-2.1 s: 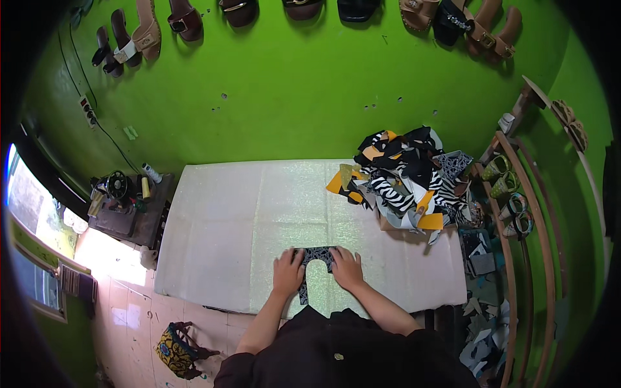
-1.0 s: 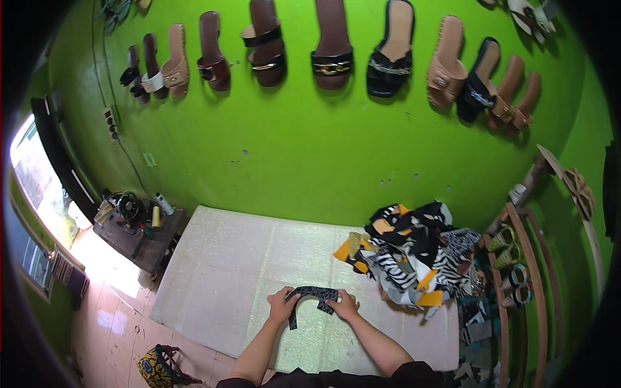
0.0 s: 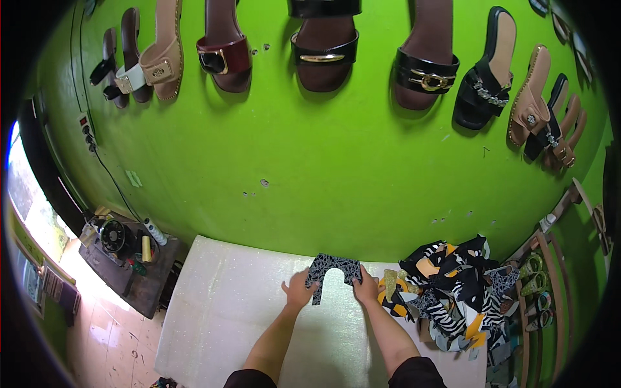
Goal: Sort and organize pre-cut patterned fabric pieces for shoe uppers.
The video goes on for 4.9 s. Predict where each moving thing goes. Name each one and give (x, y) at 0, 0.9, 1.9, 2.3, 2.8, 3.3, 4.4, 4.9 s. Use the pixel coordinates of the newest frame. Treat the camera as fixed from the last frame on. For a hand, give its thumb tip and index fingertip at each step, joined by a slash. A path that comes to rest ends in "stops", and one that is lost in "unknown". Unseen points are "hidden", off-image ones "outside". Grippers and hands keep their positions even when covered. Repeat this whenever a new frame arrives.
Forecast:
black web-patterned U-shaped fabric piece: (503, 278) (507, 275) (490, 256) (458, 337) (377, 321) (297, 324) (334, 266) (333, 265)
left hand: (318, 285)/(306, 268) (434, 356)/(434, 347) (447, 347)/(450, 336) (450, 351)/(440, 340) (350, 344)/(345, 329) (281, 335)/(278, 326) (316, 269)/(309, 273) (310, 274)/(304, 269)
right hand: (352, 280)/(361, 267) (502, 293)/(507, 286) (505, 273)/(504, 261) (479, 345)/(477, 330) (408, 321)/(410, 307) (394, 350)/(389, 332) (354, 278)/(360, 283) (354, 274)/(359, 281)

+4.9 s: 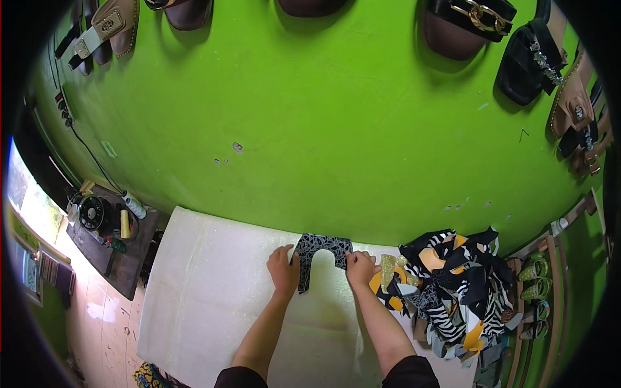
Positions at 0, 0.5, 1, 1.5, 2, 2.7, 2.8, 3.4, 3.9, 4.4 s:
black web-patterned U-shaped fabric piece: hidden hidden hidden hidden hidden (410, 332) (404, 343) outside outside outside
black web-patterned U-shaped fabric piece: hidden hidden hidden hidden hidden hidden hidden (403, 358) (391, 366) (378, 374)
left hand: (296, 252)/(289, 247) (318, 274)/(311, 256) (325, 336)/(315, 329) (404, 329)/(405, 317) (412, 304)/(418, 298) (391, 319)/(389, 309) (381, 327)/(382, 317) (295, 363)/(316, 363) (361, 385)/(380, 367) outside/(346, 383)
right hand: (346, 253)/(352, 262) (339, 254)/(346, 241) (386, 318)/(390, 306) (448, 321)/(453, 312) (462, 309)/(470, 292) (464, 321)/(485, 301) (454, 342)/(483, 315) (438, 362)/(439, 348) outside/(403, 377) outside/(373, 385)

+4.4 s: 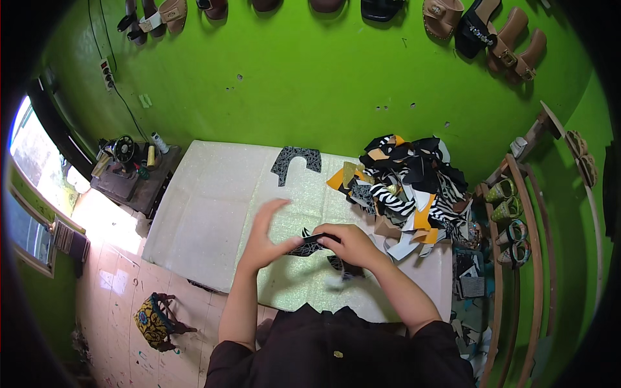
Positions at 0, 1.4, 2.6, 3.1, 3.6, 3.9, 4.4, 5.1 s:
black web-patterned U-shaped fabric piece: (312, 244) (298, 163) (303, 159) (298, 151) stops
black web-patterned U-shaped fabric piece: (347, 269) (347, 269) (347, 269) (347, 269) (345, 262) (323, 235) (311, 232) (272, 200)
left hand: (299, 239)/(287, 205) (284, 166)/(277, 159) (298, 171)/(296, 161) (277, 187)/(277, 179) (260, 241)/(261, 231) (292, 265)/(297, 229) (282, 261)/(285, 251) (256, 208)/(260, 210)
right hand: (321, 241)/(318, 232) (318, 173)/(318, 168) (313, 172)/(322, 161) (336, 204)/(336, 198) (346, 273)/(354, 262) (321, 235)/(325, 231) (306, 233)/(320, 229) (302, 239)/(304, 224)

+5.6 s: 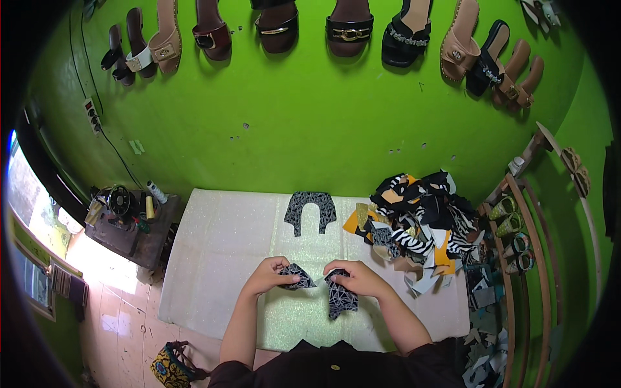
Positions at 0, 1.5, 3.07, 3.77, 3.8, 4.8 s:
black web-patterned U-shaped fabric piece: (330, 286) (314, 200) stops
black web-patterned U-shaped fabric piece: (382, 237) (382, 237) (375, 248) (376, 252) (375, 250) (312, 292)
left hand: (298, 279)/(296, 273) (305, 212)/(304, 200) (345, 274)/(341, 261) (353, 270)/(356, 257) (350, 267)/(352, 256) (295, 291)/(290, 293)
right hand: (331, 283)/(325, 274) (330, 209)/(329, 202) (374, 260)/(376, 253) (362, 313)/(365, 286) (357, 315)/(356, 288) (341, 295)/(350, 283)

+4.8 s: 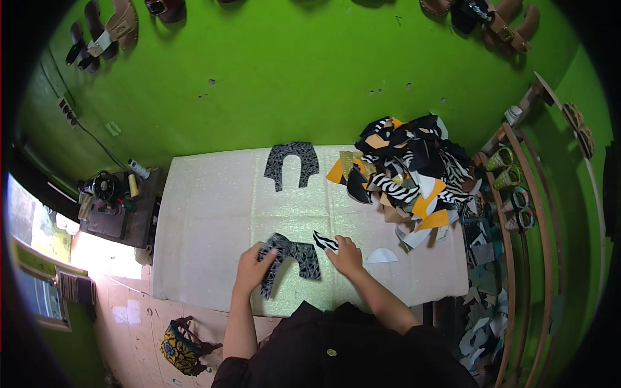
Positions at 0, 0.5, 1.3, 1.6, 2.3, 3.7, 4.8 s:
black web-patterned U-shaped fabric piece: (289, 250) (296, 240) (291, 163) (295, 158) (296, 157) (288, 150) (288, 150)
small zebra-print fabric scrap: (325, 242) (376, 241) hidden hidden (379, 240) (379, 240) hidden
left hand: (276, 251)/(271, 254) (273, 256)/(274, 247) (271, 166)/(266, 170) (276, 163)/(271, 166) (292, 168)/(293, 156) (431, 181)/(435, 160) (434, 207)/(438, 186)
right hand: (329, 251)/(338, 238) (370, 247)/(389, 230) (315, 171)/(320, 180) (316, 164)/(320, 170) (295, 166)/(301, 155) (429, 197)/(442, 181) (444, 212)/(456, 182)

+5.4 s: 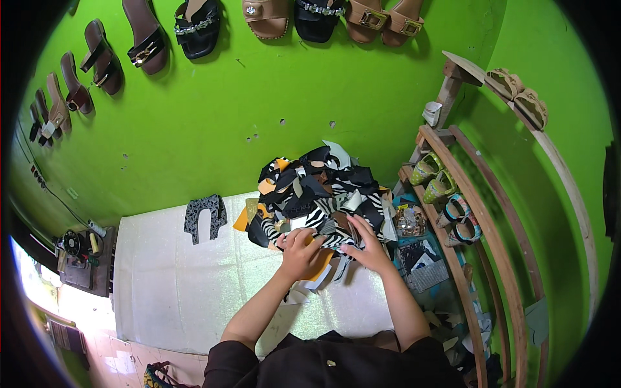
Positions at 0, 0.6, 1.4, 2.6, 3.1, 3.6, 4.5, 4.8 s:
stack of zebra-print U-shaped fabric pieces: (332, 236) (323, 259) (295, 254) (258, 301) (249, 309) (220, 311) (220, 325) (218, 323)
zebra-print fabric piece: hidden hidden hidden hidden hidden (253, 303) (238, 303) (228, 305)
left hand: (320, 250)/(323, 239) (316, 275)/(309, 256) (283, 282)/(264, 243) (254, 320)/(242, 314) (241, 324)/(234, 312) (212, 326)/(207, 315) (210, 330)/(203, 322) (210, 329)/(204, 321)
right hand: (339, 254)/(350, 216) (339, 275)/(336, 263) (322, 259)/(316, 255) (270, 317)/(280, 299) (256, 302)/(258, 298) (246, 310)/(255, 288) (240, 306)/(244, 293) (233, 301)/(237, 302)

